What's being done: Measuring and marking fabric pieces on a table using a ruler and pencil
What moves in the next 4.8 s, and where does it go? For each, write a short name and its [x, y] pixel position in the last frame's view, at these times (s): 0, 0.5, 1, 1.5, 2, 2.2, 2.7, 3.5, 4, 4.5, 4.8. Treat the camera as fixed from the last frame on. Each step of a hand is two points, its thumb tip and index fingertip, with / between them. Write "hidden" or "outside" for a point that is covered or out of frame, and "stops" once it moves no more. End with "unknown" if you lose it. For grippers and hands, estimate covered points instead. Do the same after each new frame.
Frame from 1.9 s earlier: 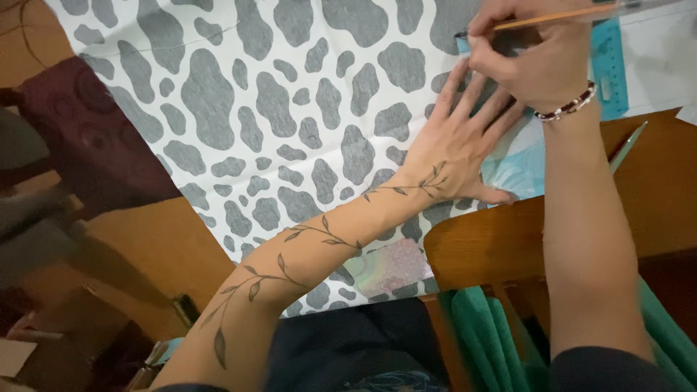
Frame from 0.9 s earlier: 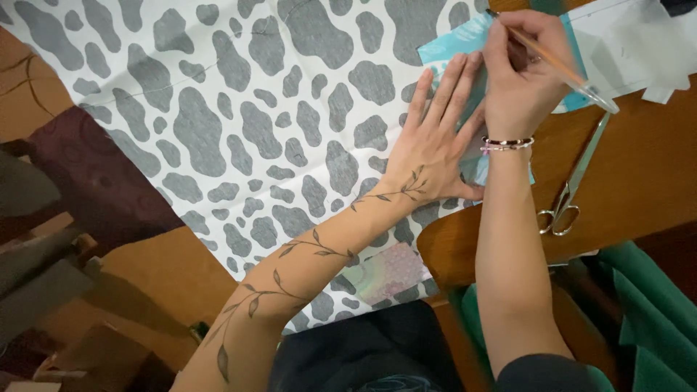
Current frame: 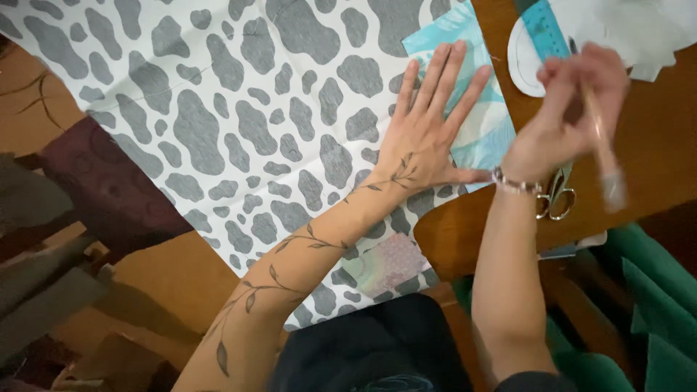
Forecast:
orange pen with clear cap: [595, 122] [513, 207] [524, 254] [658, 271] [570, 263] [532, 259] [464, 278] [474, 227] [476, 226] [486, 216] [414, 148]
light blue leaf-print pattern piece: [466, 93] [480, 102] [410, 202] [616, 162] [633, 110] [614, 130] stops
pink rainbow-print pattern piece: [386, 265] [386, 265] [386, 265] [386, 265] [389, 261] [393, 265] [405, 254] [424, 167] [422, 167] [428, 180] [368, 157]
left hand: [499, 183]/[486, 68] [453, 76]/[444, 26] [397, 171]/[409, 167] [379, 234]/[382, 224] [388, 260]/[378, 242] [388, 259]/[383, 251] [398, 257]/[399, 243] [413, 151]/[402, 142] [384, 165]/[380, 156] [403, 292]/[405, 289] [389, 276]/[389, 272]
right hand: [565, 67]/[571, 64] [502, 170]/[538, 154] [547, 179]/[564, 157] [680, 173]/[671, 173] [660, 141]/[686, 117] [553, 202]/[538, 177] [434, 255]/[433, 250] [456, 194]/[465, 195] [458, 194]/[468, 186] [477, 171]/[471, 171] [384, 128]/[382, 121]

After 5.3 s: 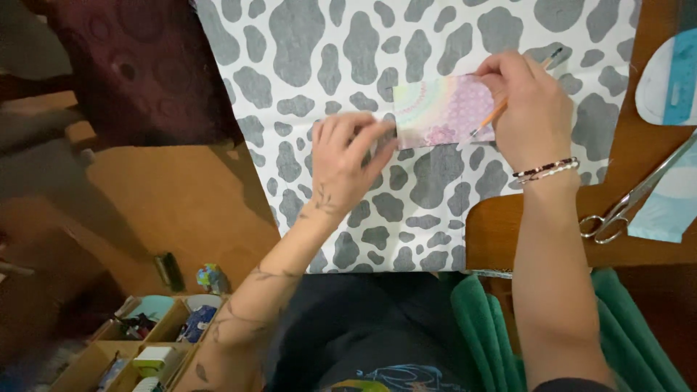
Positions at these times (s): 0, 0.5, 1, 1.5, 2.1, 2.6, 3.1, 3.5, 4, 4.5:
orange pen with clear cap: [512, 98] [518, 95] [522, 95] [553, 136] [455, 157] [570, 156] [594, 243] [564, 227] [556, 178] [548, 180]
pink rainbow-print pattern piece: [444, 111] [443, 110] [445, 107] [452, 107] [454, 104] [459, 106] [547, 153] [521, 146] [511, 139] [500, 141]
left hand: [398, 138]/[390, 126] [408, 129]/[398, 100] [410, 127]/[400, 99] [413, 129]/[402, 101] [411, 130]/[404, 99] [426, 124]/[412, 81] [502, 147]/[511, 126] [487, 138]/[482, 143] [462, 139]/[474, 136] [441, 147]/[442, 135]
right hand: [492, 73]/[483, 76] [488, 70]/[494, 58] [488, 66]/[498, 62] [531, 98]/[530, 91] [450, 129]/[445, 107] [554, 119]/[561, 110] [607, 213]/[599, 207] [567, 194]/[572, 190] [526, 150]/[556, 142] [535, 147]/[537, 150]

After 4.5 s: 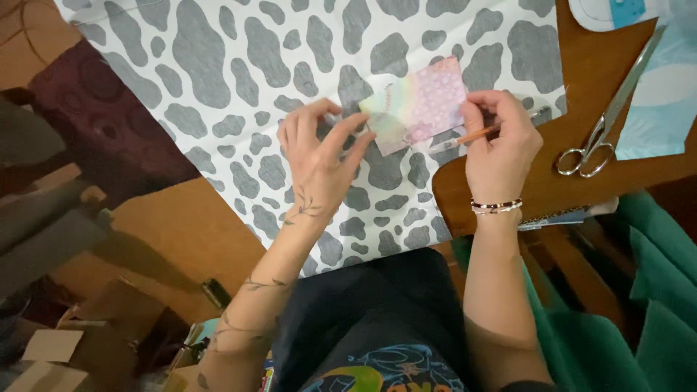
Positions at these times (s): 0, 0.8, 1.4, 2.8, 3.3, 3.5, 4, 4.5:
orange pen with clear cap: [488, 131] [483, 132] [588, 189] [515, 112] [521, 110] [521, 111] [502, 116] [399, 160]
left hand: [369, 128]/[362, 116] [382, 136]/[363, 106] [387, 134]/[367, 109] [383, 134]/[365, 107] stops
right hand: [465, 99]/[467, 102] [464, 96]/[469, 98] [625, 164]/[610, 127] [464, 108]/[484, 99] [461, 106]/[486, 101] [461, 106]/[487, 101] [466, 108]/[477, 112] [408, 157]/[400, 125]

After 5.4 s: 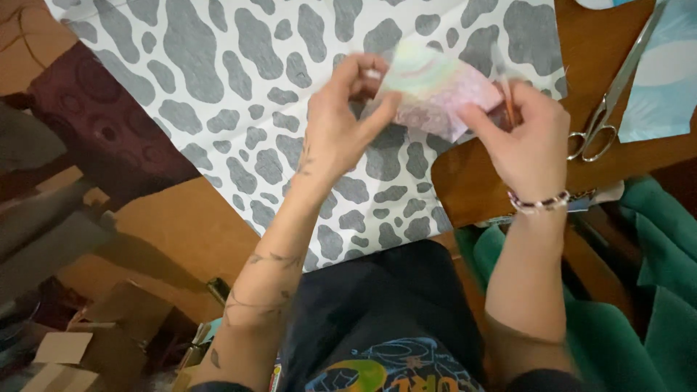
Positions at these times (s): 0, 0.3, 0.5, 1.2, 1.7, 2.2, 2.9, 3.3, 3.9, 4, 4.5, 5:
orange pen with clear cap: [509, 100] [506, 128] [500, 140] [501, 138] [501, 138] [465, 172] [463, 178] [461, 182] [465, 176] [466, 175] [462, 183] [460, 179]
pink rainbow-print pattern piece: [438, 90] [441, 95] [441, 99] [440, 98] [440, 99] [443, 96] [445, 96] [454, 95] [463, 92] stops
left hand: [395, 97]/[389, 79] [411, 74]/[415, 59] [409, 80]/[412, 60] [402, 82]/[406, 60] [403, 85]/[406, 63] [405, 84]/[409, 64] [411, 83]/[410, 63] [421, 74]/[418, 59] [429, 71]/[419, 59] stops
right hand: [458, 109]/[478, 114] [460, 134]/[478, 134] [453, 141]/[479, 135] [451, 139]/[478, 135] [451, 139]/[480, 134] [434, 152]/[466, 135] [433, 154]/[459, 142] [450, 161]/[461, 144] [457, 153]/[470, 137] [458, 152]/[472, 135] [456, 158]/[464, 146] [452, 157]/[463, 141]

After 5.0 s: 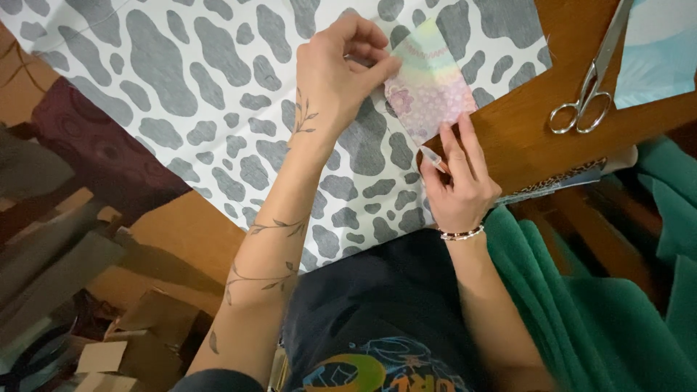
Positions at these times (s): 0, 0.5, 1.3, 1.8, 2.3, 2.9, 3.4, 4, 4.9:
orange pen with clear cap: [442, 168] [453, 163] [451, 159] [545, 168] [583, 73] outside [513, 123] [499, 142] [496, 153]
blue plastic ruler: hidden hidden hidden outside outside outside [419, 30] [429, 38] [438, 45]
left hand: [394, 64]/[381, 53] [391, 65]/[380, 54] [444, 102]/[446, 76] [451, 112]/[447, 57] [448, 112]/[446, 58] [449, 112]/[444, 57] [452, 105]/[420, 59] [462, 85]/[420, 18] [466, 89]/[420, 21]
right hand: [432, 145]/[441, 128] [460, 144]/[447, 129] [449, 142]/[447, 125] [531, 156]/[500, 134] [621, 23]/[581, 26] outside [467, 124]/[487, 118] [476, 135]/[495, 142] [465, 146]/[492, 133]

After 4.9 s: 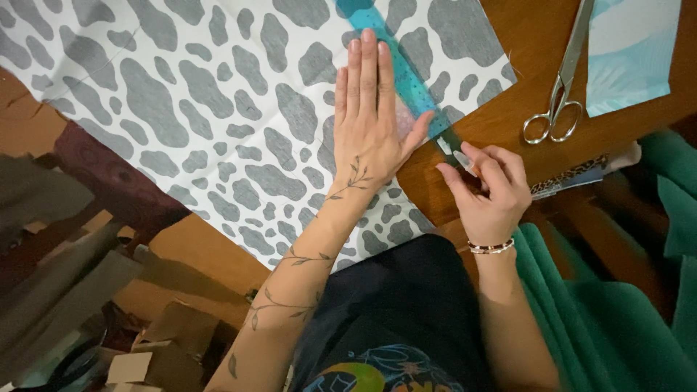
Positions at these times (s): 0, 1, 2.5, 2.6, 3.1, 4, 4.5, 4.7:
orange pen with clear cap: [470, 167] [472, 167] [486, 159] [481, 150] outside [475, 124] [538, 92] [555, 117]
blue plastic ruler: [401, 72] [401, 73] [387, 56] [385, 54] [370, 30] [377, 47] [447, 10] [449, 15]
left hand: [438, 107]/[385, 49] [451, 120]/[384, 48] [450, 121]/[386, 49] [452, 123]/[386, 48] [445, 119]/[386, 47] [406, 118]/[371, 61] [396, 141]/[387, 111] [397, 141]/[386, 112]
right hand: [441, 162]/[465, 148] [444, 160]/[465, 150] [472, 157]/[475, 144] [462, 143]/[465, 127] outside [428, 142]/[463, 135] [486, 97]/[514, 97] [534, 118]/[516, 124]

